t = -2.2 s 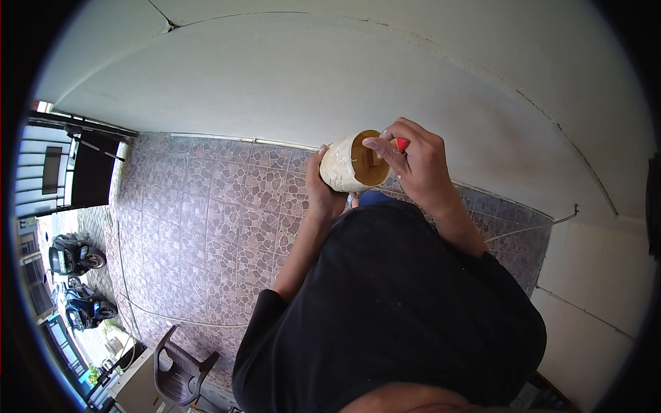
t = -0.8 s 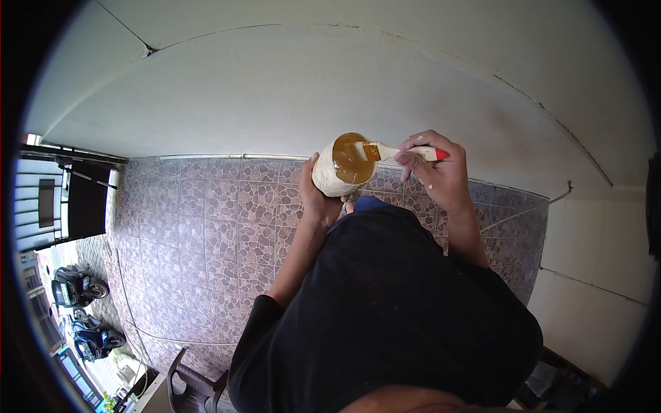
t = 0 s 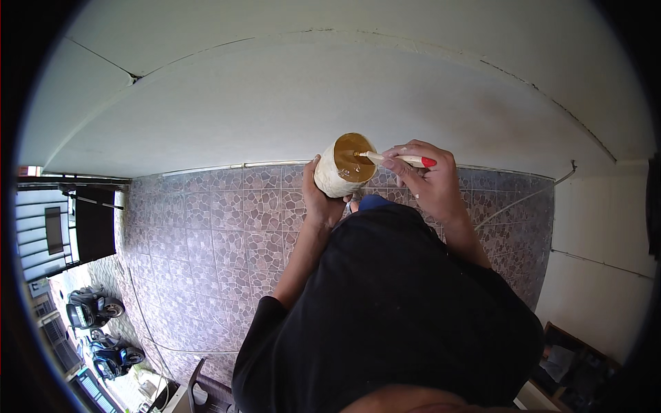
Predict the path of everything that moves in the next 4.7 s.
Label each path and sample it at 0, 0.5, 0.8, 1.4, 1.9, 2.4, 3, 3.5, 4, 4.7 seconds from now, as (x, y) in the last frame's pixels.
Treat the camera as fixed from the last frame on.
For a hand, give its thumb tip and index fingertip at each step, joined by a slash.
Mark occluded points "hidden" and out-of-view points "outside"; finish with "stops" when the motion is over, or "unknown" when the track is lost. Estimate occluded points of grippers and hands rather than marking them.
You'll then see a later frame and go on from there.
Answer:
cream paint container: (345, 165) (343, 164) (343, 164) (331, 172) (315, 190) (298, 187) (298, 186) (292, 190) (288, 193) (298, 185)
paintbrush with red-tipped handle: (393, 159) (388, 156) (390, 153) (380, 158) (380, 120) (355, 81) (368, 76) (389, 74) (371, 72) (377, 79)
left hand: (313, 158)/(339, 151) (311, 157)/(334, 151) (310, 158)/(333, 152) (299, 166)/(325, 160) (285, 185)/(308, 178) (271, 186)/(292, 177) (270, 184)/(295, 175) (265, 190)/(291, 179) (261, 192)/(289, 180) (270, 182)/(300, 172)
right hand: (387, 162)/(385, 154) (379, 160)/(382, 149) (384, 158)/(386, 148) (405, 140)/(391, 150) (397, 132)/(388, 122) (357, 92)/(360, 79) (372, 90)/(375, 78) (385, 84)/(392, 73) (372, 83)/(375, 74) (374, 87)/(379, 79)

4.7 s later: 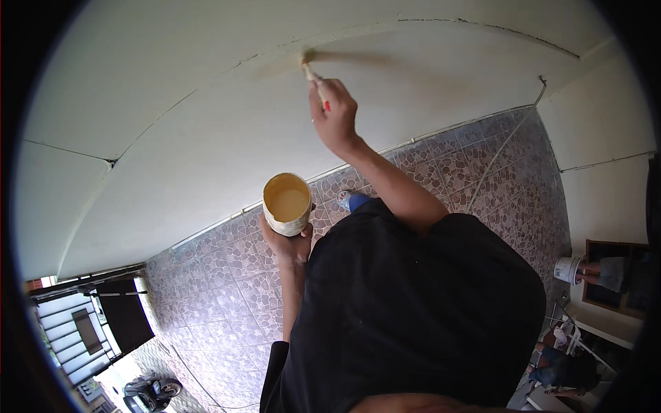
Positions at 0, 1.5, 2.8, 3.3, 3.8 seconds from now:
cream paint container: (287, 203) (302, 191) (265, 259) (263, 270) (261, 270)
paintbrush with red-tipped handle: (314, 80) (457, 56) (222, 128) (338, 72) (287, 80)
left hand: (261, 209)/(285, 191) (276, 192)/(303, 176) (246, 270)/(260, 243) (244, 284)/(257, 259) (243, 284)/(256, 258)
right hand: (315, 87)/(316, 79) (447, 58)/(447, 54) (231, 127)/(230, 119) (331, 78)/(332, 72) (289, 87)/(289, 82)

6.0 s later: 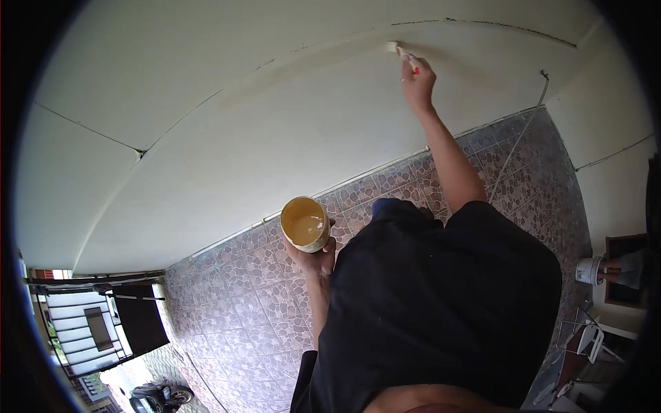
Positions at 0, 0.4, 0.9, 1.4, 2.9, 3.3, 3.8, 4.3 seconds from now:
cream paint container: (306, 224) (335, 199) (376, 195) (403, 203) (421, 197) (424, 209) (416, 225) (404, 238)
paintbrush with red-tipped handle: (406, 57) (383, 60) (470, 48) (472, 46) (452, 53) (488, 60) (403, 64) (444, 61)
left hand: (286, 228)/(305, 207) (320, 199)/(343, 184) (359, 194)/(381, 178) (391, 198)/(409, 183) (409, 193)/(424, 179) (411, 207)/(427, 190) (404, 226)/(416, 204) (385, 247)/(396, 225)
right hand: (401, 60)/(401, 56) (386, 60)/(387, 56) (465, 51)/(464, 49) (467, 49)/(466, 47) (451, 56)/(451, 51) (482, 60)/(482, 56) (407, 71)/(404, 64) (445, 63)/(444, 58)

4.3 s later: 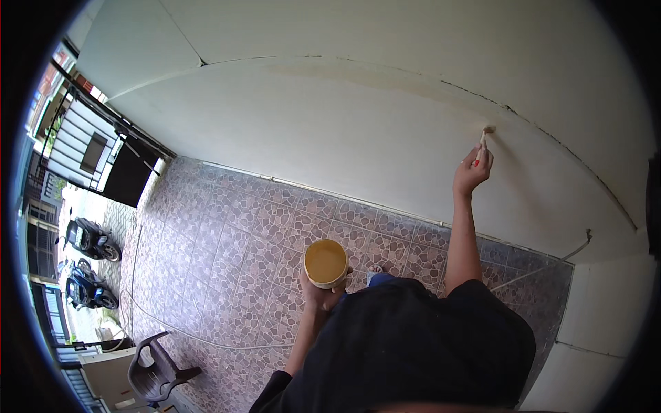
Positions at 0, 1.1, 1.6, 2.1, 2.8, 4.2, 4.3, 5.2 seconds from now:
cream paint container: (326, 263) (230, 260) (223, 270) (209, 264) (175, 238) (124, 237) (122, 231) (113, 182)
paintbrush with red-tipped handle: (481, 146) (291, 227) (285, 239) (264, 219) (219, 186) (146, 202) (142, 198) (133, 170)
left hand: (307, 257)/(330, 248) (217, 256)/(234, 249) (212, 267)/(227, 260) (198, 260)/(211, 252) (167, 239)/(177, 227) (120, 240)/(123, 231) (119, 233)/(122, 224) (110, 183)/(113, 176)
right hand: (482, 148)/(484, 143) (296, 225)/(295, 226) (291, 233)/(289, 236) (270, 208)/(268, 216) (221, 175)/(222, 182) (146, 194)/(147, 200) (142, 190)/(143, 197) (133, 163)/(134, 168)

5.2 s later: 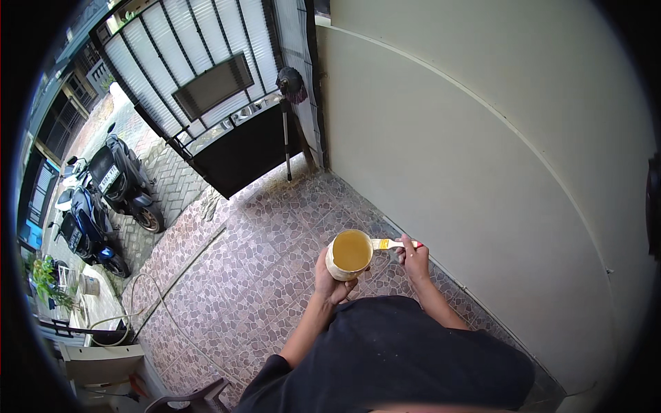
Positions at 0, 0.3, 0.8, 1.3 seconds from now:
cream paint container: (349, 254) (323, 237) (308, 219) (331, 171)
paintbrush with red-tipped handle: (395, 244) (377, 230) (363, 194) (390, 159)
left hand: (329, 245)/(356, 240) (305, 226)/(329, 224) (295, 212)/(318, 209) (324, 163)/(345, 162)
right hand: (404, 235)/(396, 241) (385, 220)/(377, 227) (371, 185)/(363, 192) (394, 152)/(387, 159)

